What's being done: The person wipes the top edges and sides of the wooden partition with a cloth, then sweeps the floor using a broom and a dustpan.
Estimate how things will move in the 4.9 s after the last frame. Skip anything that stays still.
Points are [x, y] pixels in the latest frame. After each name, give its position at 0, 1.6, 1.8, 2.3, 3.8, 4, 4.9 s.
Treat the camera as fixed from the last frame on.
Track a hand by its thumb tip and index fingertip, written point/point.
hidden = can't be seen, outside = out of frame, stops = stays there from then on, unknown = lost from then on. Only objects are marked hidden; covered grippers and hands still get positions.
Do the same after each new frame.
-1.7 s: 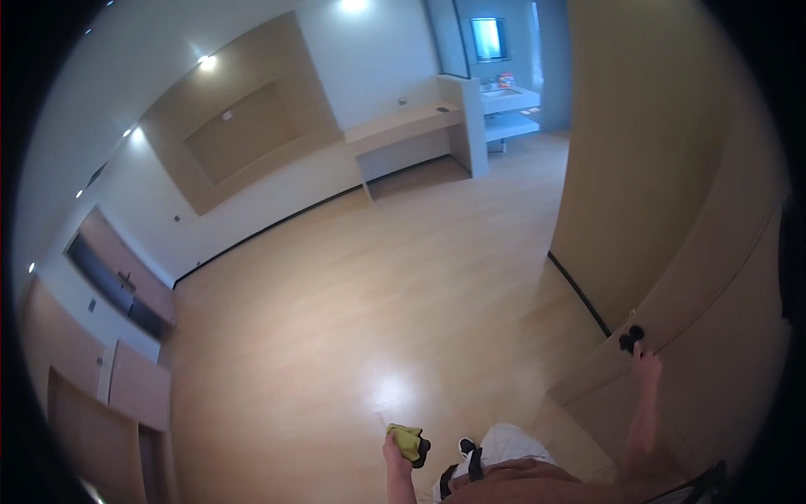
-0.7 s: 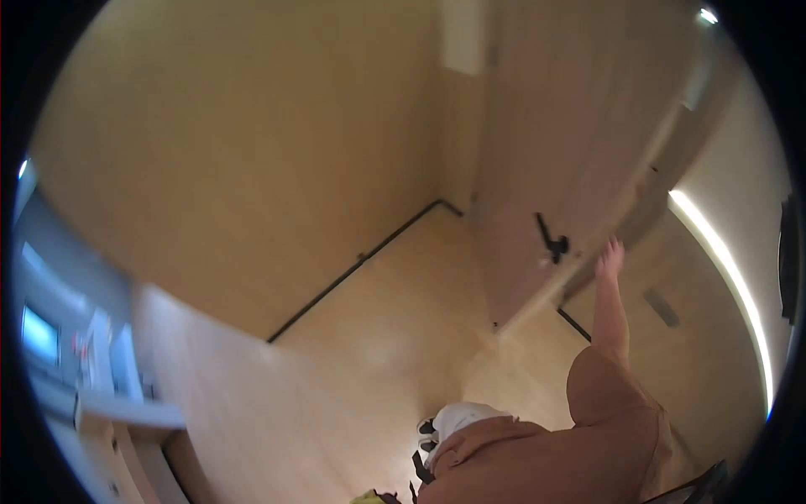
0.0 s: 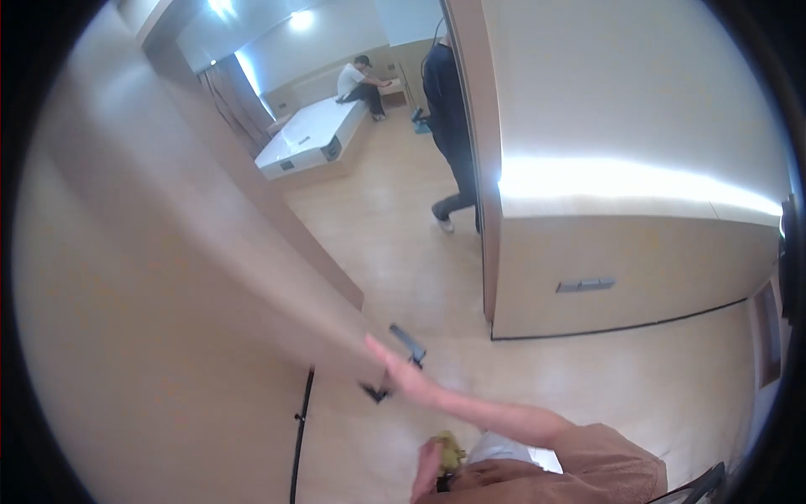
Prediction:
yellow-green cloth: [447, 452] [348, 205] [355, 172] [377, 121] [456, 56] [463, 55] [468, 29]
wooden door with black handle: [233, 246] [448, 7] stops
left hand: [435, 443]/[443, 443] [346, 202]/[342, 203] [358, 169]/[355, 168] [374, 122]/[372, 123] [452, 55]/[453, 55] [459, 55]/[460, 53] [466, 31]/[464, 27]
right hand: [389, 361]/[373, 341] [355, 187]/[357, 192] [357, 163]/[358, 166] [378, 119]/[385, 119] [462, 57]/[462, 56] [470, 56]/[470, 54] [472, 29]/[473, 27]

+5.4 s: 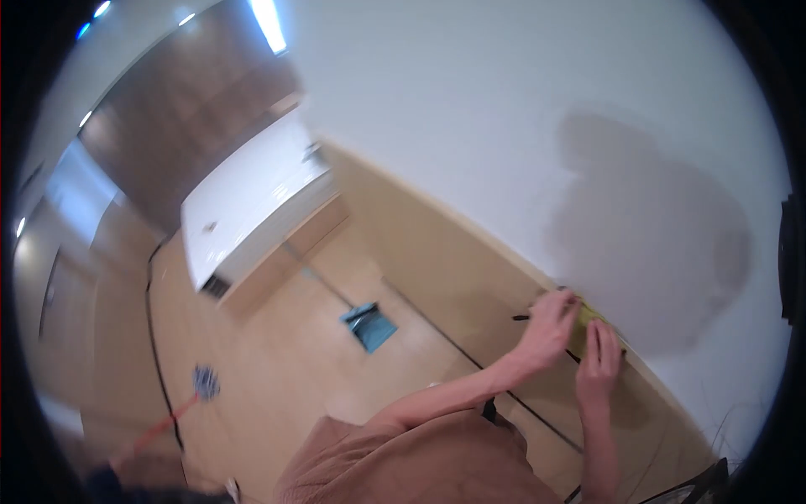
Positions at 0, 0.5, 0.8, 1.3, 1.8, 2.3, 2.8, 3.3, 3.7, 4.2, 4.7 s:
yellow-green cloth: [582, 323] [581, 327] [567, 311] [551, 315] [558, 302] [593, 313] hidden hidden hidden hidden hidden
left hand: [570, 323]/[578, 300] [571, 331]/[585, 313] [555, 306]/[564, 291] [538, 305]/[548, 299] [544, 303]/[556, 295] [577, 315]/[591, 298] unknown
right hand: [592, 349]/[592, 327] [610, 346]/[605, 329] [592, 331]/[587, 315] [573, 337]/[567, 323] [566, 333]/[568, 316] [599, 360]/[605, 345] unknown

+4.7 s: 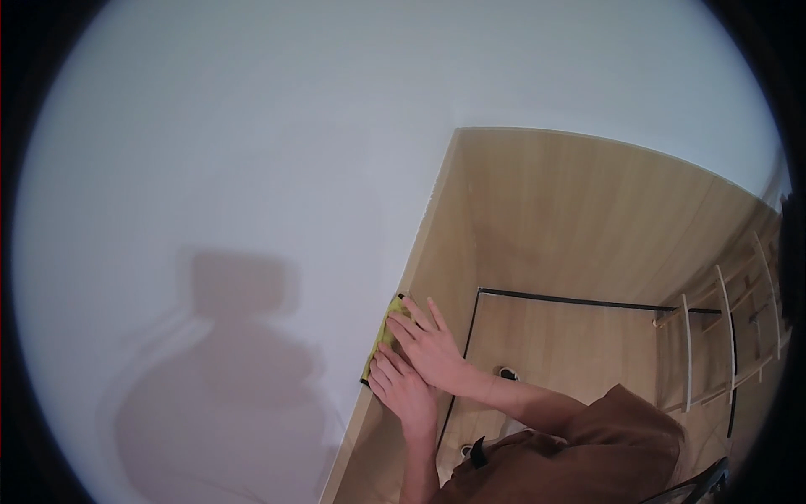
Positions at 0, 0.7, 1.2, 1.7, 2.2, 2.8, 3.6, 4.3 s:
yellow-green cloth: [385, 338] [286, 450] [241, 468] [261, 480] outside [245, 428] [229, 503] [214, 382]
left hand: [418, 361]/[383, 347] [325, 462]/[287, 453] [279, 481]/[249, 473] [282, 491]/[265, 487] outside [268, 443]/[244, 434] outside [242, 412]/[216, 391]
right hand: [404, 345]/[397, 321] [299, 454]/[287, 438] [255, 480]/[236, 467] [276, 484]/[258, 476] outside [254, 424]/[246, 421] [249, 499]/[227, 493] [237, 386]/[212, 365]

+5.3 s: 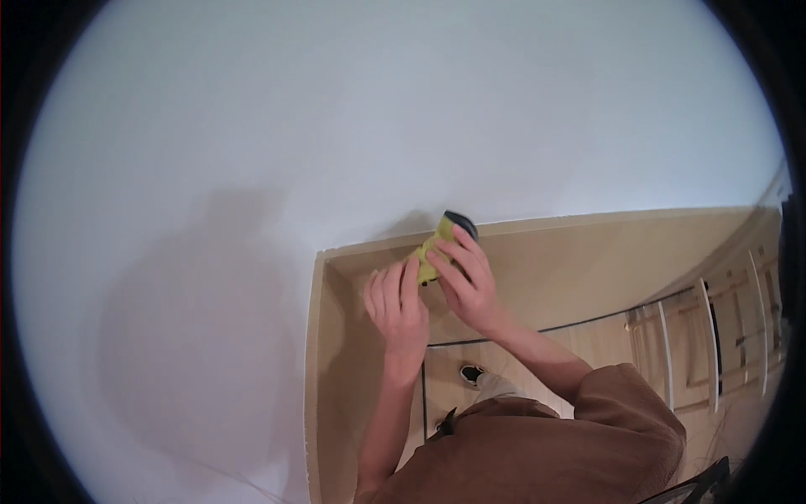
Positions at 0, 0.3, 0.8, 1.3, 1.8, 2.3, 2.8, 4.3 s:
yellow-green cloth: [431, 255] [454, 245] [420, 277] [445, 294] [457, 264] [426, 280] [446, 262] [388, 420]
left hand: [408, 286]/[411, 262] [430, 260]/[425, 233] [416, 294]/[382, 297] [463, 286]/[435, 293] [503, 262]/[461, 254] [449, 285]/[416, 283] [449, 289]/[432, 285] [407, 416]/[394, 425]
right hand: [449, 270]/[436, 253] [471, 263]/[444, 247] [432, 298]/[409, 283] [468, 288]/[453, 295] [474, 273]/[461, 262] [450, 303]/[427, 283] [453, 290]/[438, 263] [401, 420]/[391, 423]

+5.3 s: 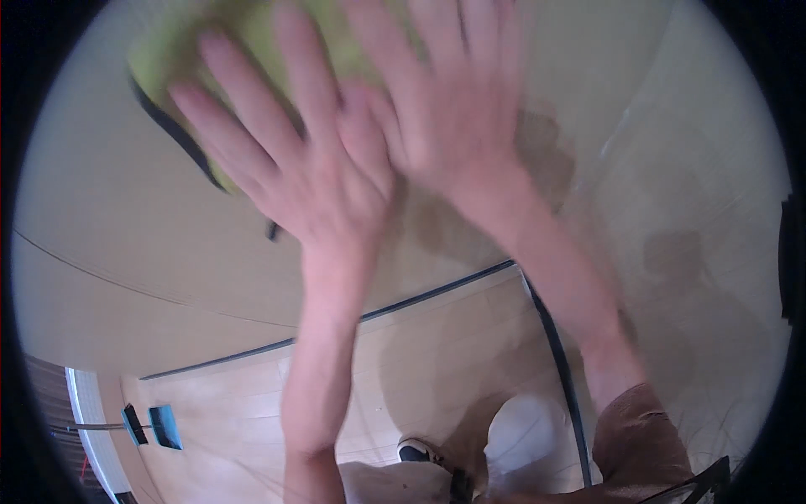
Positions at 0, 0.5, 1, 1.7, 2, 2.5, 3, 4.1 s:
yellow-green cloth: [296, 69] [440, 279] outside [440, 191] [95, 161] [338, 317] [150, 152] [390, 9]
left hand: [349, 95]/[296, 30] [447, 302]/[433, 286] unknown
right hand: [353, 77]/[331, 4] [447, 298]/[446, 280] unknown

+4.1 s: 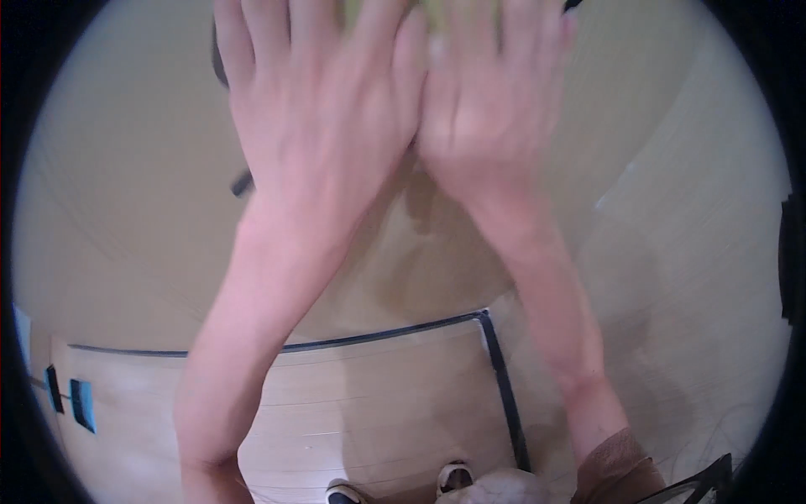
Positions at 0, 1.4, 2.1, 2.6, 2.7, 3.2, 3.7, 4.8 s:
yellow-green cloth: [397, 19] [290, 38] [219, 141] hidden hidden hidden hidden hidden
left hand: [386, 41]/outside [283, 129]/[252, 41] [190, 205]/[175, 163] unknown
right hand: [408, 64]/outside [297, 121]/[320, 34] [218, 215]/[213, 187] unknown

